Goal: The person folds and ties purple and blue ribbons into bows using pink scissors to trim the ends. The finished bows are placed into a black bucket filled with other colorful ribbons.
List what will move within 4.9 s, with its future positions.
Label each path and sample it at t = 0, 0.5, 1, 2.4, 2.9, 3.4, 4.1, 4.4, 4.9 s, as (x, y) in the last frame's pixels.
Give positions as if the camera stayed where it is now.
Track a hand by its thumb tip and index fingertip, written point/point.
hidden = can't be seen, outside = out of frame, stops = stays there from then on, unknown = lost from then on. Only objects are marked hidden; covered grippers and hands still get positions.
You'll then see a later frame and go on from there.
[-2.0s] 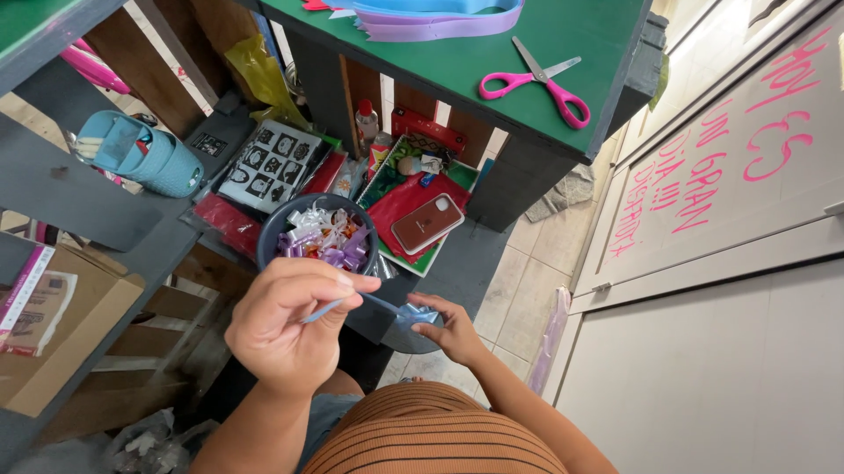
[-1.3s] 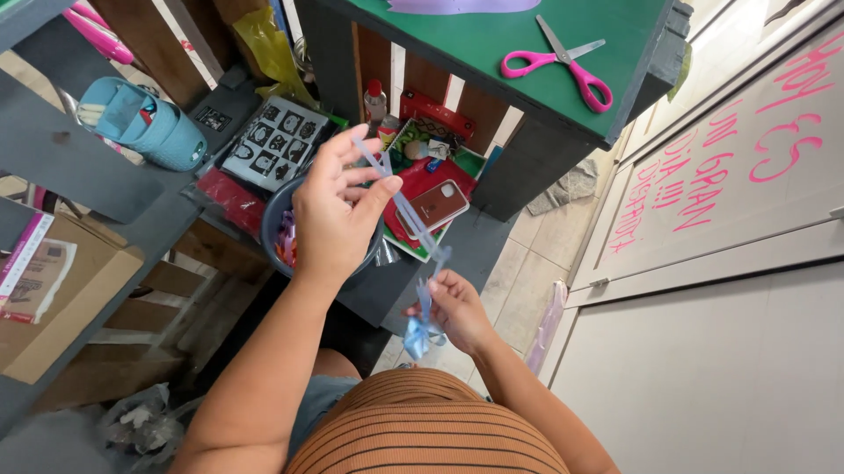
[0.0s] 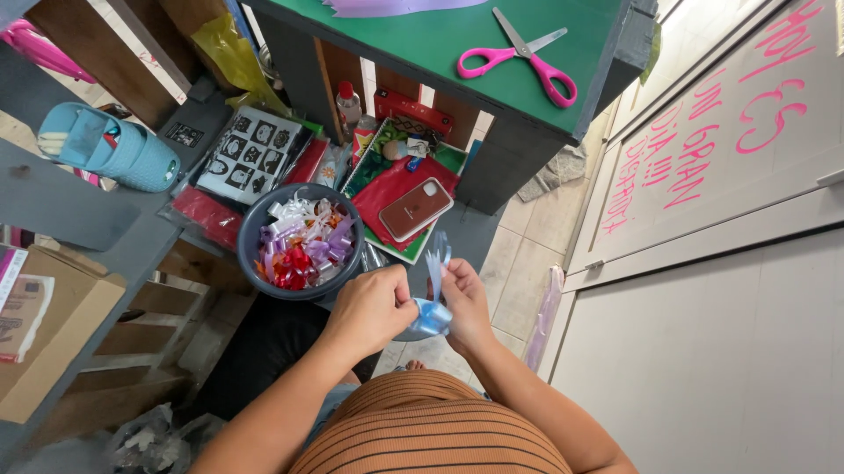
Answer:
light blue ribbon bow: (431, 316) (440, 320) (440, 319) (444, 314) (453, 310) (448, 319) (456, 349) (453, 351) (443, 327)
left hand: (413, 304)/(402, 307) (421, 318)/(425, 310) (422, 304)/(425, 303) (416, 276)/(430, 282) (427, 300)/(441, 298) (442, 329)/(440, 309) (422, 347)/(449, 344) (418, 346)/(458, 319) (400, 320)/(425, 296)
right hand: (440, 269)/(437, 273) (469, 274)/(465, 272) (474, 279)/(469, 277) (433, 276)/(436, 283) (434, 285)/(435, 286) (440, 285)/(441, 288) (464, 307)/(465, 306) (456, 308)/(458, 305) (450, 287)/(459, 288)

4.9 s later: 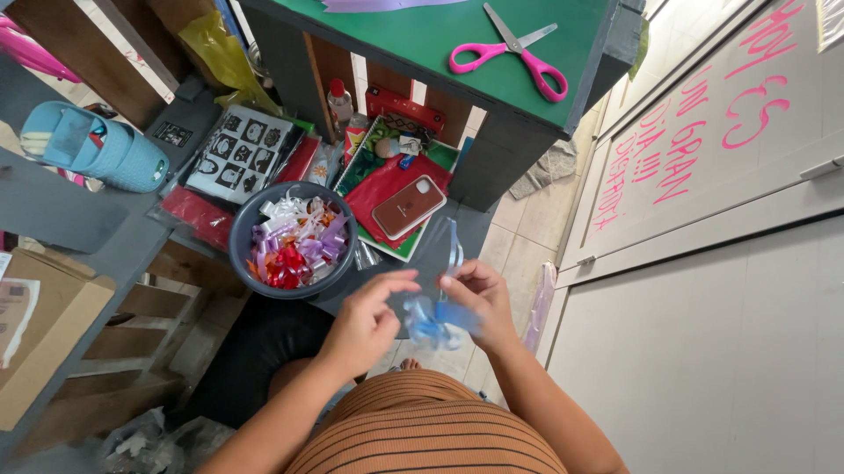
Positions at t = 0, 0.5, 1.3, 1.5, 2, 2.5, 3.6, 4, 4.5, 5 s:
light blue ribbon bow: (435, 320) (423, 294) (423, 287) (421, 286) (417, 280) (423, 284) (417, 288) (417, 292) (413, 284) (410, 278)
left hand: (392, 314)/(417, 290) (423, 298)/(423, 294) (416, 305)/(414, 307) (415, 310)/(403, 312) (416, 301)/(397, 305) (415, 293)/(424, 281) (420, 314)/(419, 309) (409, 298)/(404, 301) (403, 300)/(424, 303) (412, 289)/(420, 287)
right hand: (441, 280)/(450, 281) (432, 287)/(437, 287) (442, 285)/(444, 283) (439, 285)/(442, 284) (438, 284)/(439, 283) (430, 295)/(428, 296) (430, 308)/(426, 311) (439, 305)/(433, 310) (434, 308)/(428, 312) (445, 306)/(441, 310)

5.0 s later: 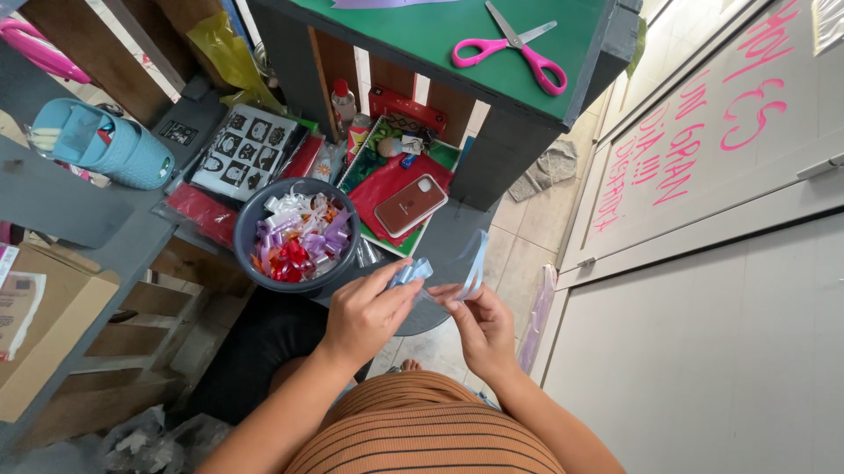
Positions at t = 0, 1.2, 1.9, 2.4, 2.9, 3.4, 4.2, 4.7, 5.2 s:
light blue ribbon bow: (413, 274) (410, 292) (411, 298) (407, 285) (410, 298) (410, 293) (426, 290) (431, 286) (402, 301)
left hand: (415, 284)/(422, 283) (420, 291)/(409, 295) (411, 296)/(406, 306) (414, 290)/(419, 293) (415, 299)/(411, 301) (305, 241)/(306, 266) (345, 268)/(343, 272) (342, 265)/(339, 271) (407, 289)/(407, 292)
right hand: (447, 301)/(443, 305) (433, 293)/(432, 297) (437, 276)/(435, 284) (424, 287)/(431, 303) (421, 306)/(432, 322) (431, 295)/(447, 311) (444, 293)/(445, 286) (453, 291)/(456, 286) (446, 287)/(438, 278)

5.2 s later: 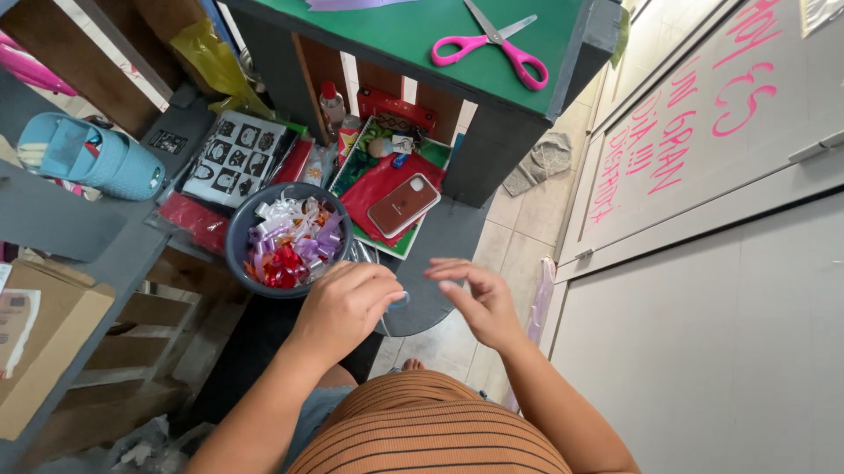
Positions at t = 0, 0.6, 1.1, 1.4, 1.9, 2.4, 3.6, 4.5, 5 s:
light blue ribbon bow: (396, 302) (413, 337) (451, 281) (458, 304) (464, 307) (476, 301) (433, 314) (425, 324) (423, 331)
pink-handled scissors: (494, 42) (494, 42) (494, 42) (494, 42) (494, 42) (470, 40) (398, 300) (398, 307) (337, 261)
left hand: (399, 289)/(400, 292) (395, 253)/(397, 254) (455, 264)/(452, 269) (442, 240)/(442, 241) (499, 50)/(458, 36) (450, 44)/(441, 41) (418, 305)/(423, 296) (418, 304)/(420, 299) (344, 246)/(348, 252)
right hand: (440, 286)/(431, 277) (427, 315)/(431, 324) (450, 293)/(448, 289) (451, 297)/(448, 304) (464, 298)/(454, 303) (478, 292)/(468, 295) (435, 299)/(428, 306) (422, 303)/(422, 318) (418, 312)/(418, 327)

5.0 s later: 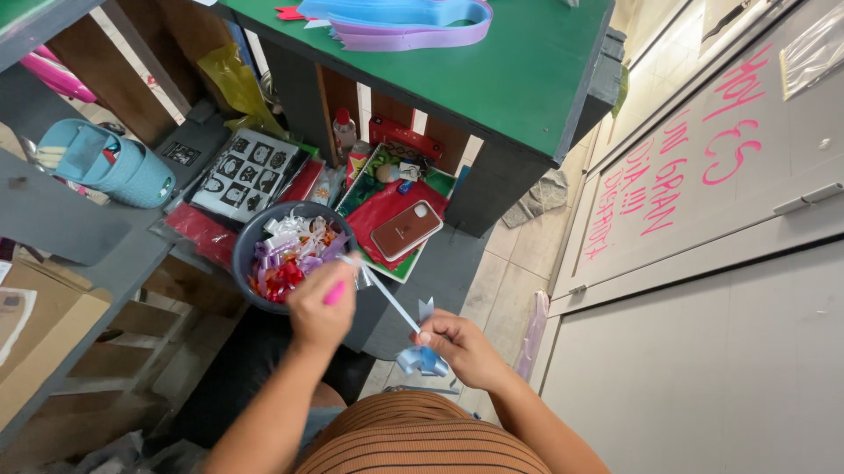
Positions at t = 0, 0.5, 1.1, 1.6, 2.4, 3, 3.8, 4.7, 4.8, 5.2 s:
light blue ribbon bow: (422, 355) (440, 338) (420, 347) (446, 332) (430, 311) (414, 325) (413, 350) (413, 359) (417, 357) (464, 364)
pink-handled scissors: (343, 280) (259, 254) (396, 336) (93, 262) (392, 335) (374, 338) (386, 317) (390, 331) (391, 332) (56, 258)
left hand: (350, 266)/(354, 272) (272, 233)/(278, 240) (404, 316)/(422, 311) (103, 222)/(101, 217) (416, 341)/(419, 339) (393, 342)/(396, 340) (404, 321)/(406, 313) (410, 329)/(408, 333) (410, 323)/(409, 333) (87, 213)/(81, 202)
right hand: (419, 336)/(418, 351) (443, 316)/(436, 325) (422, 323)/(421, 338) (454, 314)/(450, 325) (456, 293)/(462, 272) (405, 331)/(394, 324) (411, 319)/(407, 323) (409, 332)/(410, 337) (410, 332)/(409, 338) (453, 336)/(453, 346)

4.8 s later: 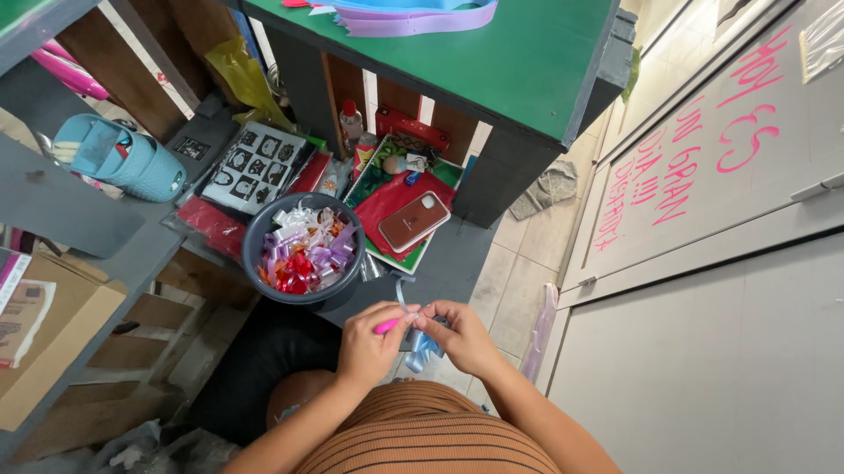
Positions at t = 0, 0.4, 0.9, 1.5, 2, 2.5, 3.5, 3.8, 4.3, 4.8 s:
light blue ribbon bow: (422, 346) (469, 353) (440, 335) (435, 346) (441, 331) (432, 325) (271, 257) stops
pink-handled scissors: (397, 321) (69, 249) (393, 316) (375, 302) (319, 281) (367, 320) (208, 304) (198, 298) (209, 296) (324, 285)
left hand: (415, 312)/(414, 322) (97, 205)/(91, 194) (405, 309)/(419, 297) (385, 289)/(402, 277) (352, 275)/(357, 266) (392, 315)/(399, 300) (229, 287)/(229, 278) (222, 280)/(221, 270) (230, 278)/(234, 271) (333, 270)/(332, 260)
right hand: (416, 322)/(415, 328) (459, 326)/(459, 335) (441, 313)/(438, 314) (427, 319)/(424, 322) (438, 312)/(437, 319) (437, 307)/(431, 312) (317, 243)/(314, 235) (278, 286)/(261, 277) (291, 294)/(269, 287) (338, 304)/(339, 279)

